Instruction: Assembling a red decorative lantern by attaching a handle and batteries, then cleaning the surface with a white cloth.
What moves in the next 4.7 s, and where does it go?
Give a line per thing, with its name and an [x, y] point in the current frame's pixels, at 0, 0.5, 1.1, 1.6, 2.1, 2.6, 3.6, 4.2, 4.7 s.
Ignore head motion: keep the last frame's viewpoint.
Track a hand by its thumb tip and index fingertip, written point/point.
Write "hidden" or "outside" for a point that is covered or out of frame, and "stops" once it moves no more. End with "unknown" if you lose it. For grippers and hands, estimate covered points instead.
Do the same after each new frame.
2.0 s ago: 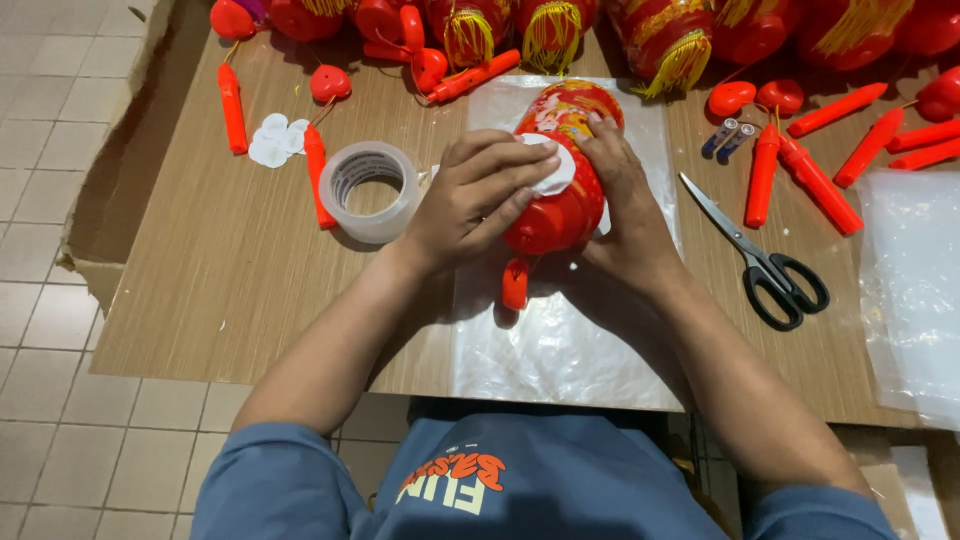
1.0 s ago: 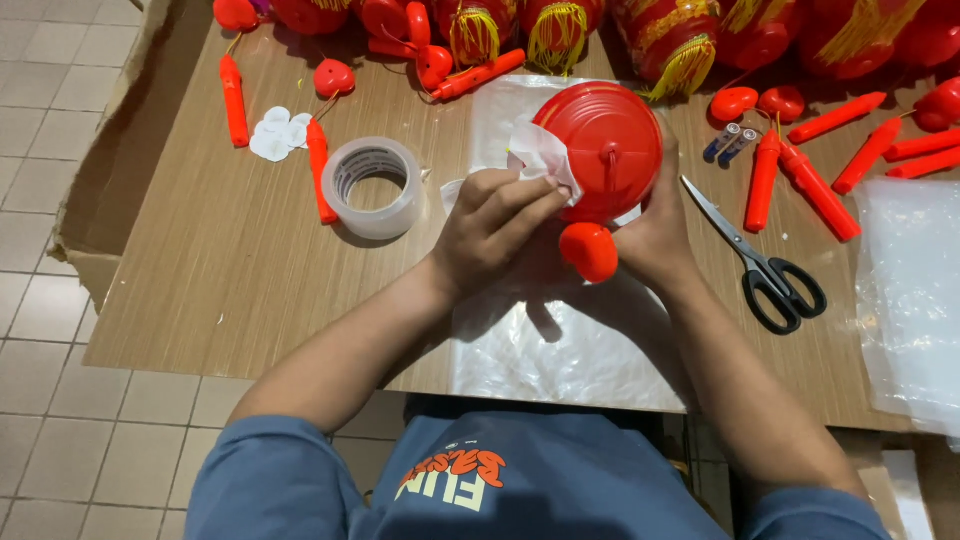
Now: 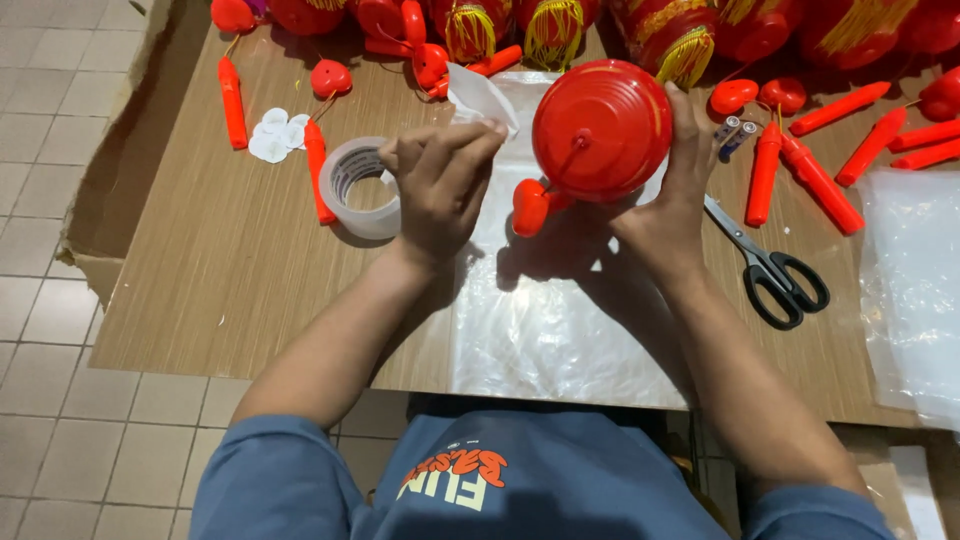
red decorative lantern with gold tassel and handle: [603, 135] [582, 154] [584, 149] [570, 154] [552, 177] [558, 162] [577, 178] [568, 238] [536, 224]
white cleaning cloth: [482, 102] [548, 160] [544, 162] [540, 160] [491, 135] [502, 162] [543, 144] [545, 176] [553, 187]
left hand: [487, 149]/[502, 131] [557, 207]/[571, 192] [551, 207]/[558, 197] [547, 215]/[552, 202] [469, 164]/[516, 102] [559, 210]/[505, 100] [589, 272]/[578, 172] [571, 260]/[595, 195] [549, 285]/[583, 218]
right hand: [580, 184]/[671, 89] [563, 223]/[588, 127] [566, 247]/[576, 137] [530, 234]/[567, 147] [554, 259]/[601, 127] [624, 143]/[577, 131] [633, 131]/[567, 124] [582, 179]/[538, 204] [596, 182]/[552, 204]

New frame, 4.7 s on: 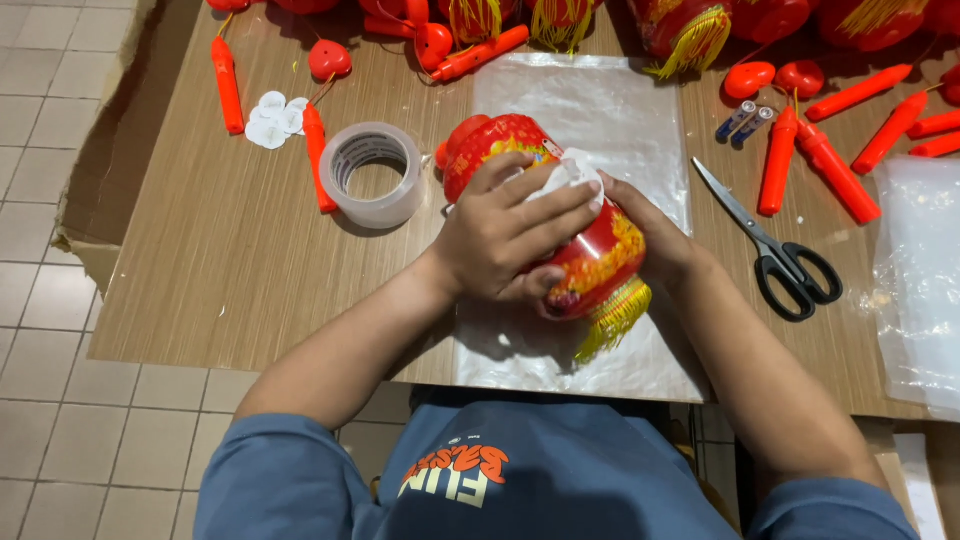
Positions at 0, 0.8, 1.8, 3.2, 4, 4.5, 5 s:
red decorative lantern with gold tassel and handle: [547, 218] [544, 173] [541, 170] [540, 167] [548, 167] [539, 167] [545, 136]
white cleaning cloth: [569, 180] [550, 135] [547, 131] [490, 93] [485, 92] [498, 86] [587, 135]
left hand: [563, 281]/[599, 212] [569, 214]/[581, 151] [577, 212]/[589, 150] [529, 140]/[527, 86] [520, 136]/[506, 78] [525, 131]/[529, 87] [629, 213]/[639, 148]
right hand: [610, 174]/[563, 196] [568, 249]/[585, 146] [568, 263]/[605, 159] [565, 258]/[597, 150] [569, 252]/[601, 149] [554, 264]/[594, 145] [572, 235]/[618, 131]

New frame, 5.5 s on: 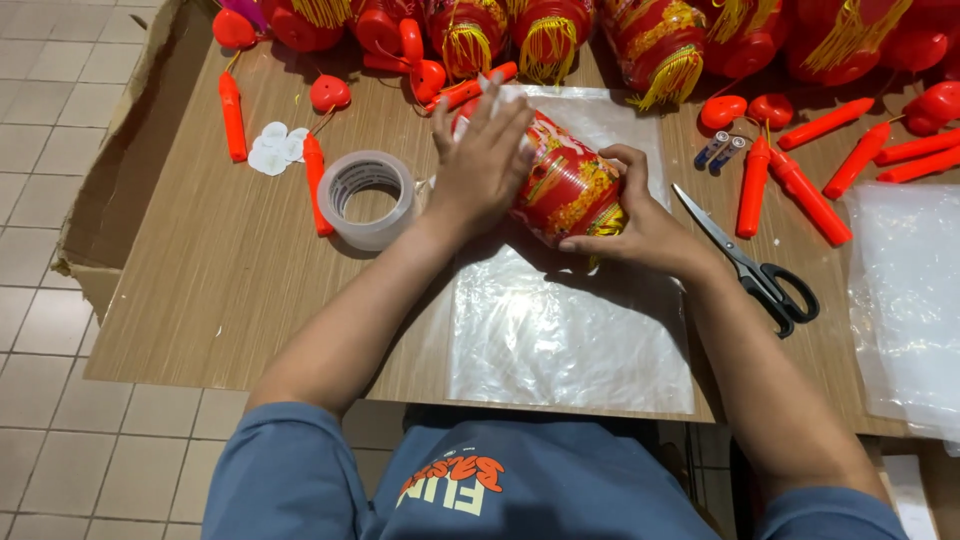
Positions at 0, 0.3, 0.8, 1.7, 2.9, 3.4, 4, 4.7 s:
red decorative lantern with gold tassel and handle: [546, 172] [532, 165] [529, 169] [525, 171] [532, 173] [532, 172] [525, 163] [519, 157]
white cleaning cloth: [492, 105] [559, 150] [529, 148] [544, 141] [472, 103] [487, 102] [533, 126] [514, 118]
left hand: [534, 149]/[535, 113] [595, 224]/[606, 169] [582, 208]/[587, 151] [573, 194]/[582, 157] [522, 142]/[516, 103] [526, 145]/[527, 102] [552, 170]/[566, 133] [541, 159]/[549, 126]
right hand: [567, 258]/[600, 159] [570, 254]/[602, 158] [556, 276]/[587, 165] [562, 260]/[587, 162] [562, 247]/[581, 147] [561, 256]/[572, 150] [556, 257]/[577, 149] [577, 209]/[582, 201]

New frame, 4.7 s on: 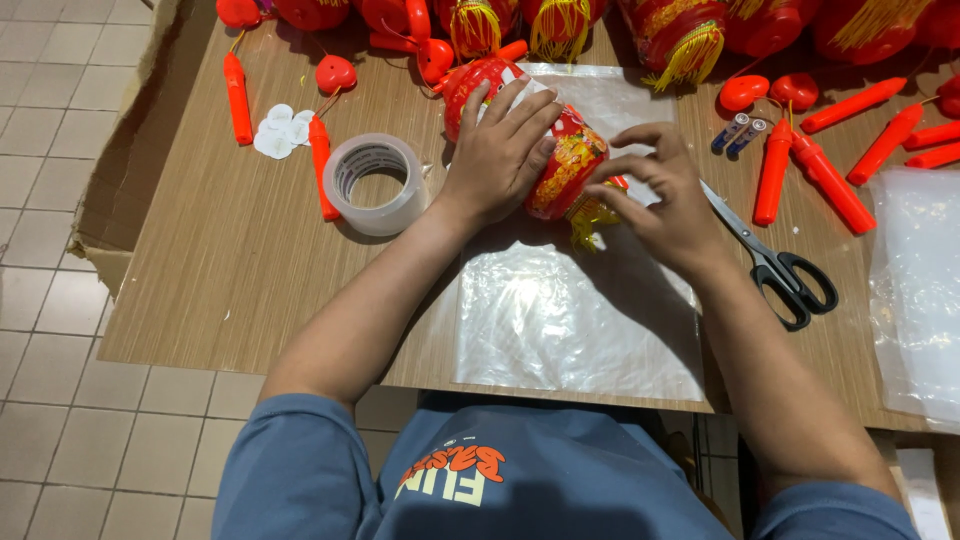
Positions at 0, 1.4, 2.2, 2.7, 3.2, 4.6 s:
right hand: [587, 192]/[593, 184] [584, 193]/[586, 174] [581, 208]/[574, 183] [573, 208]/[578, 186] [569, 193]/[582, 171] [581, 182]/[586, 174]

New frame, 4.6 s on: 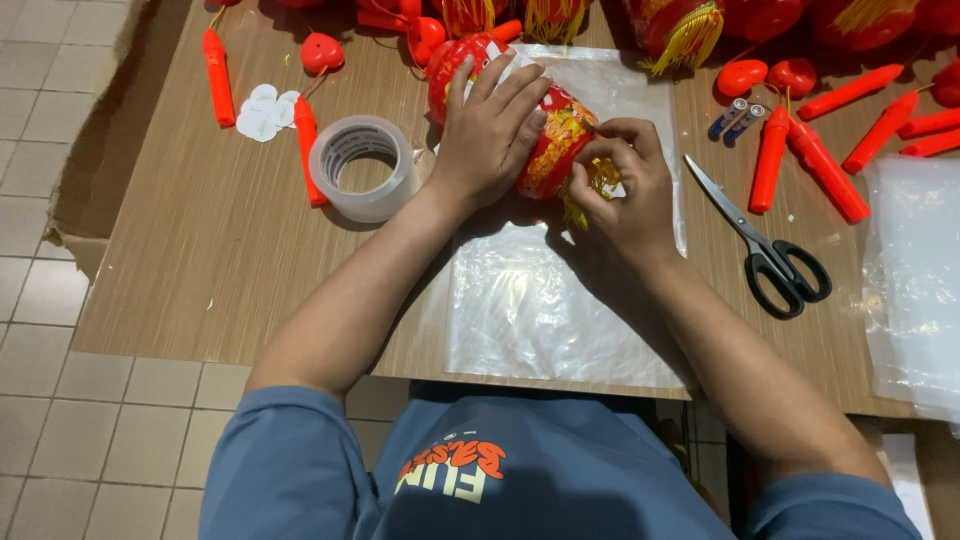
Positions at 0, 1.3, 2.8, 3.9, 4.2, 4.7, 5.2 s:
right hand: [577, 168]/[581, 160] [579, 170]/[595, 164] [578, 170]/[598, 164] [578, 171]/[596, 163] [578, 169]/[598, 164] [581, 181]/[598, 178] [585, 179]/[606, 185]

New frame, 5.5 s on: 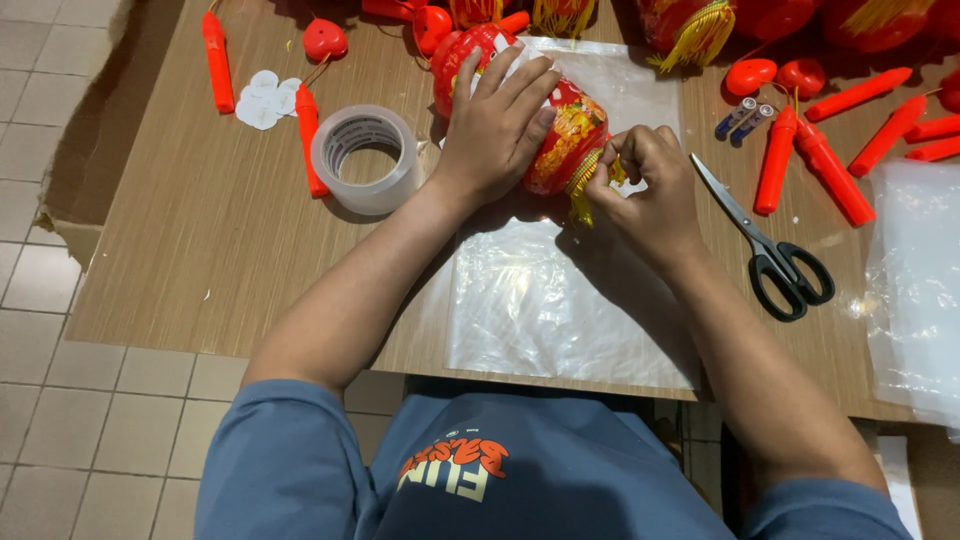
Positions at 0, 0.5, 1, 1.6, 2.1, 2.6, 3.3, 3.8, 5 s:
left hand: [551, 110]/[557, 73] [551, 110]/[557, 74] [551, 111]/[557, 73] [550, 111]/[556, 74] [551, 111]/[557, 74] [550, 112]/[557, 75] [551, 111]/[557, 75] [550, 111]/[558, 75] [560, 131]/[560, 81]
right hand: [601, 169]/[618, 176] [609, 160]/[628, 171] [608, 167]/[619, 161] [578, 171]/[592, 159] [604, 152]/[603, 148] [645, 137]/[660, 114] [581, 168]/[594, 162] [588, 159]/[600, 153] [548, 209]/[596, 103]

